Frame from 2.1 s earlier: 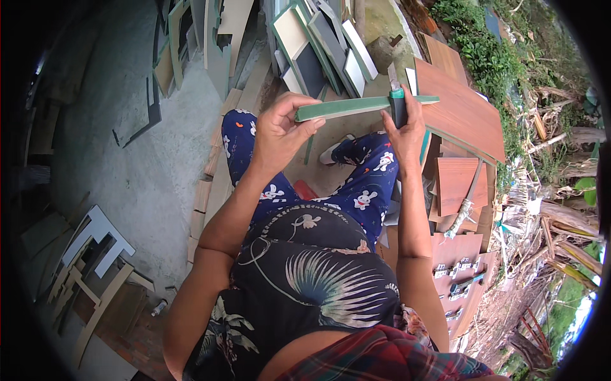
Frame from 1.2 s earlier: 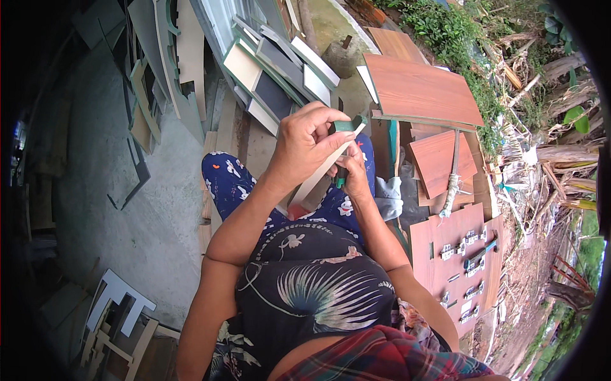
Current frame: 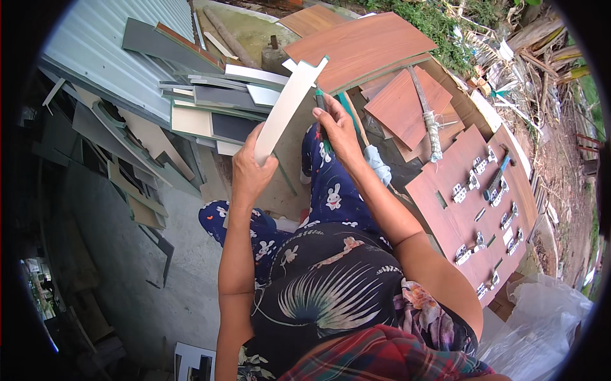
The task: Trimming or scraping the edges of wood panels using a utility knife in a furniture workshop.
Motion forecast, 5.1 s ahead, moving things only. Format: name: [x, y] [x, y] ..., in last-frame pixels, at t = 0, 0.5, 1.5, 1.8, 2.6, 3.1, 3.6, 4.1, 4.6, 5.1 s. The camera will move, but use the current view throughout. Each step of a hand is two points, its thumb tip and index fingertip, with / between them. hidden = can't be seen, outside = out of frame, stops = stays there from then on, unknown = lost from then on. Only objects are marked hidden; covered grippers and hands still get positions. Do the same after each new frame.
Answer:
cream board strip with green edges: [284, 110] [293, 118] [314, 156] [314, 152] [313, 147] [311, 145] [310, 136] [309, 143] [306, 151] [305, 155]
green and black utility knife: [323, 116] [328, 63] [340, 70] stops
saw blade with cloth-wrapped handle: [428, 112] [428, 112] [429, 114] [422, 120] [401, 140] [392, 137] [392, 121] [390, 130] [386, 131] [384, 133]
left hand: [268, 155]/[261, 125] [273, 164]/[270, 131] [345, 154]/[333, 142] [346, 145]/[329, 145] [334, 149]/[330, 139] [329, 147]/[325, 142] [331, 141]/[325, 137] [329, 146]/[323, 141] [333, 150]/[321, 148] [333, 153]/[319, 151]
right hand: [313, 112]/[318, 96] [328, 75]/[333, 64] [431, 139]/[436, 133] [416, 152]/[413, 149] [401, 174]/[408, 153] [392, 179]/[398, 155] [393, 155]/[396, 133] [389, 165]/[394, 140] [388, 170]/[394, 145] [387, 170]/[392, 146]

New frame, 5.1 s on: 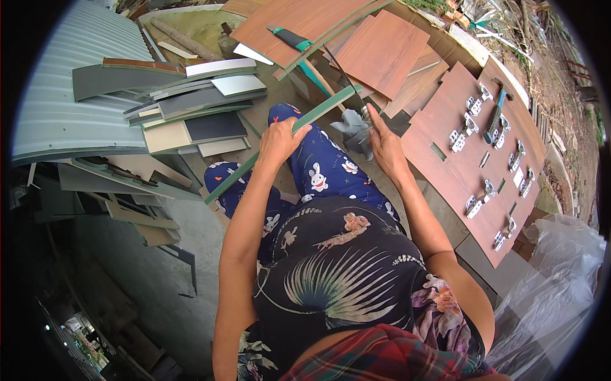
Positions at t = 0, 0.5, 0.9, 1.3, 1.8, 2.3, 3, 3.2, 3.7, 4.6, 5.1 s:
cream board strip with green edges: [281, 137] [256, 172] [251, 180] [267, 157] [273, 148] stops
saw blade with cloth-wrapped handle: [356, 93] [319, 124] [307, 125] [338, 107] [348, 111] [352, 116] [349, 117] [339, 101] [337, 98] [352, 119] [354, 123]
left hand: [309, 128]/[295, 129] [280, 157]/[268, 162] [271, 164]/[262, 168] [290, 144]/[278, 147] [297, 137]/[285, 137] stops
right hand: [371, 131]/[370, 104] [339, 148]/[331, 126] [331, 150]/[321, 128] [354, 143]/[350, 116] [372, 149]/[368, 124] [372, 157]/[370, 131] [365, 158]/[364, 132] [353, 136]/[352, 112] [357, 134]/[354, 107] [370, 159]/[368, 132] [373, 166]/[370, 138]

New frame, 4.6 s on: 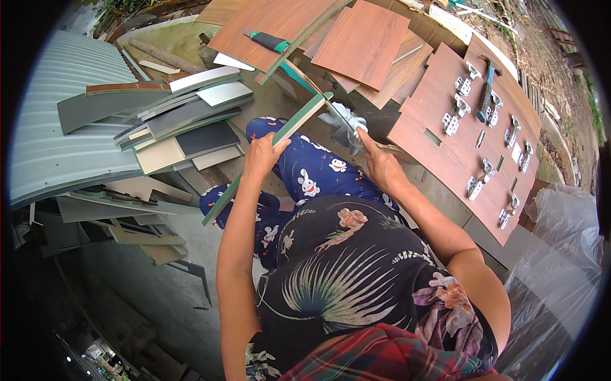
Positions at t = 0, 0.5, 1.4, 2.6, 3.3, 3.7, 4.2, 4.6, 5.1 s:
saw blade with cloth-wrapped handle: [340, 114] [343, 119] [335, 110] [345, 116] [326, 96] [339, 110] [338, 104] [337, 116] [338, 113]
right hand: [364, 153]/[358, 125] [367, 159]/[361, 132] [359, 144]/[352, 116] [372, 155]/[365, 126] [349, 131]/[345, 105] [363, 144]/[357, 117] [365, 145]/[359, 117] [363, 161]/[354, 133] [365, 159]/[352, 127]

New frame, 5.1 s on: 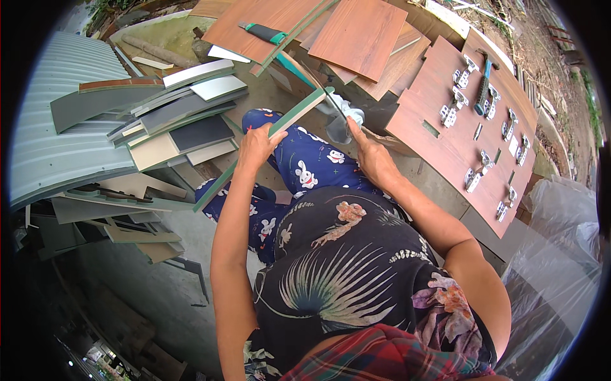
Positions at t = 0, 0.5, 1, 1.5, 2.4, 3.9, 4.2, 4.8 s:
saw blade with cloth-wrapped handle: [335, 104] [334, 102] [335, 103] [333, 101] [321, 88] [318, 83] [326, 95] [325, 89]
right hand: [363, 150]/[350, 118] [364, 149]/[351, 117] [362, 147]/[351, 116] [359, 144]/[350, 115] [347, 128]/[338, 98] [343, 125]/[337, 95] [350, 136]/[343, 106] [347, 131]/[342, 99]

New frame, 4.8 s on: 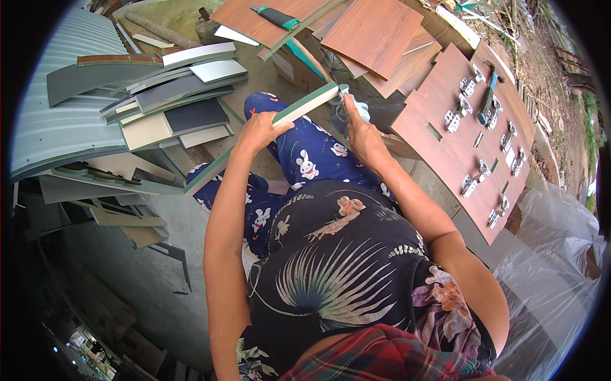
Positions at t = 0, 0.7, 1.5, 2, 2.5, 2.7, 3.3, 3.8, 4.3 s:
saw blade with cloth-wrapped handle: [333, 81] [333, 80] [349, 104] [349, 105] [340, 90] [349, 103] [348, 99] [350, 102] [345, 96]
right hand: [351, 125]/[349, 93] [354, 124]/[349, 94] [373, 156]/[368, 121] [370, 155]/[367, 122] [361, 137]/[357, 106] [371, 154]/[369, 122] [372, 149]/[369, 117] [372, 152]/[370, 120] [365, 143]/[364, 111]

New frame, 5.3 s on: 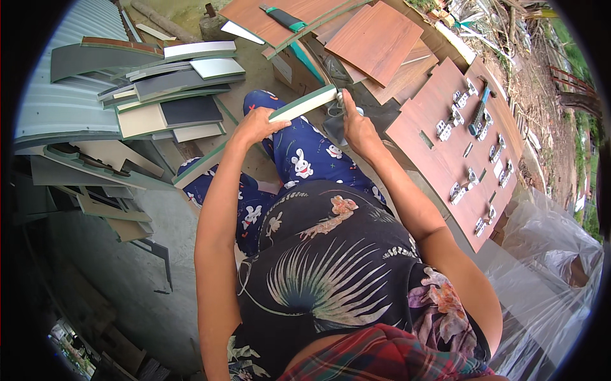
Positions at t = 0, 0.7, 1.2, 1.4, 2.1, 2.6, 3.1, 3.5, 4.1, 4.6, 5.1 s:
cream board strip with green edges: [253, 127] [254, 126] [252, 128] [254, 125] [254, 124] [253, 127] [257, 132] stops
saw blade with cloth-wrapped handle: [333, 81] [343, 99] [334, 86] [350, 109] [343, 97] [350, 109] [350, 111] [336, 84] [335, 88] [336, 88] [341, 97]
right hand: [347, 119]/[348, 92] [357, 146]/[358, 115] [351, 128]/[352, 98] [366, 157]/[368, 126] [357, 138]/[359, 109] [368, 158]/[370, 124] [366, 157]/[366, 124] [353, 133]/[352, 100] [354, 134]/[351, 102] [354, 136]/[351, 103] [357, 140]/[359, 109]

